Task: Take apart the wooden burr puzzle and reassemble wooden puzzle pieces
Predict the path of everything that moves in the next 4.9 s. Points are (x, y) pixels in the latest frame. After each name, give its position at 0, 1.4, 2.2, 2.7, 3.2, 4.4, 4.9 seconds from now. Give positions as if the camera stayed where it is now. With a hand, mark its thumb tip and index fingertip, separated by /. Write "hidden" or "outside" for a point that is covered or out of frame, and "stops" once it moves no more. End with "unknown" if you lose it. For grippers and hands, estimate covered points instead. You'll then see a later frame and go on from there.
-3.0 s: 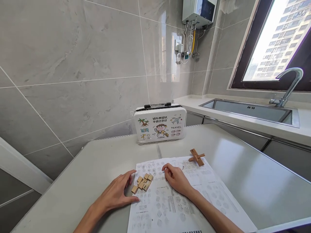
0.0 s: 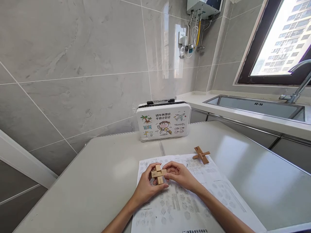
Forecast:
light wooden notched puzzle piece: (158, 172) (159, 172) (149, 165) (153, 167) (151, 166) (152, 169) (159, 175)
light wooden notched puzzle piece: (159, 173) (158, 171) (148, 163) (151, 164) (150, 164) (151, 165) (156, 170)
light wooden notched puzzle piece: (158, 177) (158, 177) (158, 177) (155, 183) (165, 166) (163, 168) (164, 172)
left hand: (169, 186)/(162, 167) (167, 186)/(162, 167) (156, 168)/(149, 157) (160, 173)/(152, 158) (159, 171)/(151, 158) (160, 173)/(152, 158) (162, 179)/(160, 163)
right hand: (165, 174)/(163, 170) (164, 171)/(164, 171) (164, 177)/(161, 169) (161, 187)/(156, 174) (167, 166)/(164, 164) (167, 171)/(162, 167) (166, 174)/(164, 171)

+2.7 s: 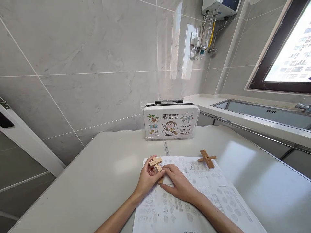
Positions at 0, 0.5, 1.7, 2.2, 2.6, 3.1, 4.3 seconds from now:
light wooden notched puzzle piece: (157, 165) (155, 164) (156, 166) (162, 173) (164, 174) (166, 177) (169, 165)
light wooden notched puzzle piece: (155, 162) (154, 161) (155, 162) (160, 168) (160, 171) (162, 173) (168, 166)
light wooden notched puzzle piece: (161, 180) (171, 165) (168, 166) (169, 170) (169, 172) (169, 176) (171, 167)
left hand: (164, 171)/(157, 156) (163, 169)/(156, 156) (164, 171)/(157, 156) (166, 177)/(164, 162) (168, 183)/(168, 165) (170, 185)/(170, 167) (168, 181)/(163, 159)
right hand: (164, 185)/(159, 172) (171, 165)/(168, 163) (171, 170)/(166, 166) (170, 173)/(167, 169) (169, 175)/(166, 170) (167, 179)/(164, 176) (174, 161)/(174, 172)

